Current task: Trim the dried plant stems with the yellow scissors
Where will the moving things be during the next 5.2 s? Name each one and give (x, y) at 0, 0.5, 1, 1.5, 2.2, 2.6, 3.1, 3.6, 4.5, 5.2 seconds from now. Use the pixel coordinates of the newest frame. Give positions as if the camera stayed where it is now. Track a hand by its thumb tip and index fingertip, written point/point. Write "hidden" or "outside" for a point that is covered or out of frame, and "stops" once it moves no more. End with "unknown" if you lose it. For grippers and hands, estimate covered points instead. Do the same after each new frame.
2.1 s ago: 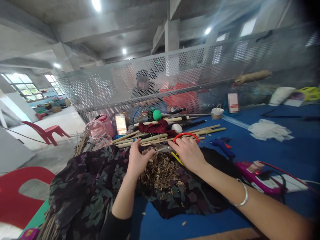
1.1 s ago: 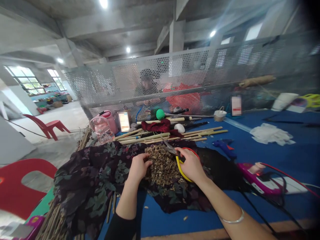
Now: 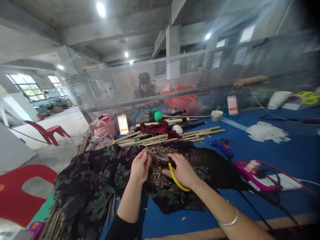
yellow and red handled scissors: (170, 163) (169, 163) (170, 167) (170, 168) (169, 165) (169, 166) (171, 166) (179, 167) (181, 155) (189, 149)
small dried plant stem: (149, 153) (153, 158) (155, 157) (155, 157) (152, 158) (152, 156) (152, 157) hidden hidden hidden
left hand: (149, 153)/(147, 151) (157, 156)/(153, 154) (158, 157)/(155, 157) (157, 156)/(154, 154) (156, 157)/(151, 152) (155, 157)/(149, 150) (155, 158)/(147, 152) (146, 158)/(145, 155) (164, 152)/(162, 151) (170, 157)/(164, 148)
right hand: (165, 170)/(166, 157) (162, 173)/(164, 158) (164, 169)/(164, 160) (164, 168)/(165, 165) (161, 174)/(164, 159) (163, 172)/(164, 162) (165, 169)/(168, 167) (172, 174)/(180, 172) (173, 155)/(173, 155) (182, 146)/(181, 152)

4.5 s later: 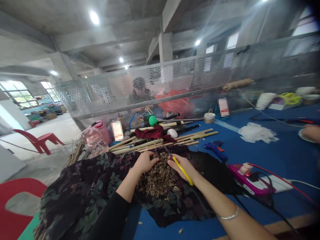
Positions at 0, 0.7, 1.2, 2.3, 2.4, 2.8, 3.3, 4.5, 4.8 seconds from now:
yellow and red handled scissors: (176, 161) (183, 154) (182, 155) (177, 159) (177, 158) (177, 158) (176, 165) (172, 157) (173, 162)
left hand: (159, 159)/(157, 157) (165, 164)/(159, 154) (169, 168)/(166, 168) (142, 149)/(142, 149) (142, 149)/(140, 149) (138, 146)/(137, 145) (120, 197)/(126, 181) (126, 171)/(126, 170) (121, 164)/(123, 164)
right hand: (168, 162)/(168, 161) (176, 152)/(176, 157) (175, 153)/(175, 157) (170, 158)/(171, 157) (171, 159)/(171, 158) (171, 158)/(171, 158) (168, 169)/(169, 162) (163, 161)/(164, 157) (165, 162)/(166, 157)

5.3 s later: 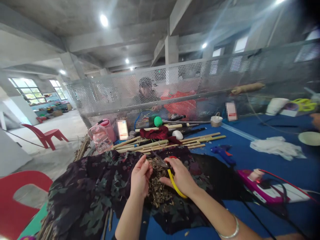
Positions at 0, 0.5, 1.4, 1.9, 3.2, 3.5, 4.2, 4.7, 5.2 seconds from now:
yellow and red handled scissors: (169, 170) (167, 172) (167, 172) (167, 173) (166, 173) (166, 173) (166, 174) (175, 167) (180, 162)
small dried plant stem: (150, 161) (151, 168) (154, 169) (156, 170) (153, 169) (152, 169) (149, 165) hidden hidden
left hand: (149, 163)/(145, 157) (155, 166)/(148, 156) (159, 167)/(159, 167) (160, 167)/(161, 167) (157, 166)/(158, 167) (157, 168)/(159, 168) (147, 166)/(148, 169) (149, 181)/(145, 186) (169, 190)/(168, 188)
right hand: (162, 177)/(164, 162) (160, 180)/(162, 164) (159, 183)/(162, 164) (160, 183)/(162, 162) (159, 185)/(161, 166) (159, 184)/(161, 165) (160, 181)/(162, 164) (166, 169)/(169, 158) (172, 163)/(174, 155)

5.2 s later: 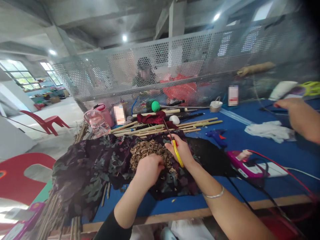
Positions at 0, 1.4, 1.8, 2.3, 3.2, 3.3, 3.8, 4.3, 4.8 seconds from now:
yellow and red handled scissors: (174, 143) (164, 150) (160, 151) (159, 152) (159, 153) (159, 152) (159, 154) (159, 154) (161, 152)
left hand: (161, 167)/(161, 166) (148, 144)/(145, 142) (149, 146)/(146, 142) (151, 150)/(144, 146) (149, 147)/(141, 149) (149, 147)/(141, 150) (150, 147)/(141, 150) (148, 147)/(141, 148) (147, 145)/(145, 144)
right hand: (166, 144)/(169, 137) (157, 153)/(159, 143) (154, 160)/(156, 145) (152, 162)/(155, 145) (153, 159)/(156, 147) (152, 161)/(156, 147) (154, 158)/(156, 148) stops

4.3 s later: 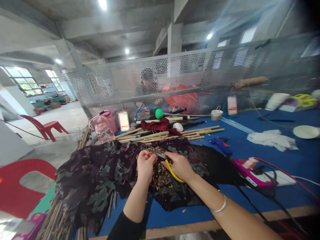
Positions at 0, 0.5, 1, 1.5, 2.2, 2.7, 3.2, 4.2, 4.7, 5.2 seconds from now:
left hand: (156, 153)/(148, 155) (156, 152)/(152, 151) (158, 154)/(157, 155) (158, 153)/(159, 153) (157, 152)/(157, 153) (159, 153)/(160, 154) stops

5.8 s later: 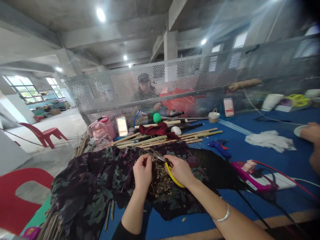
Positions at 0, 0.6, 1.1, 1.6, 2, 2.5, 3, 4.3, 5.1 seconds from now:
yellow and red handled scissors: (166, 164) (176, 156) (174, 158) (172, 159) (175, 157) (178, 154) (177, 154) (175, 156) (166, 166)
left hand: (150, 158)/(151, 159) (153, 167)/(156, 165) (143, 158)/(145, 154) (145, 160)/(146, 160) (142, 160)/(139, 160) (165, 172)/(159, 158) (151, 161)/(156, 153) (157, 160)/(158, 160) (159, 161)/(158, 162)
right hand: (167, 166)/(163, 159) (172, 158)/(171, 152) (169, 160)/(169, 153) (168, 162)/(167, 156) (171, 158)/(170, 152) (174, 154)/(174, 149) (173, 156)/(174, 149) (171, 158)/(172, 151) (161, 171)/(162, 158)

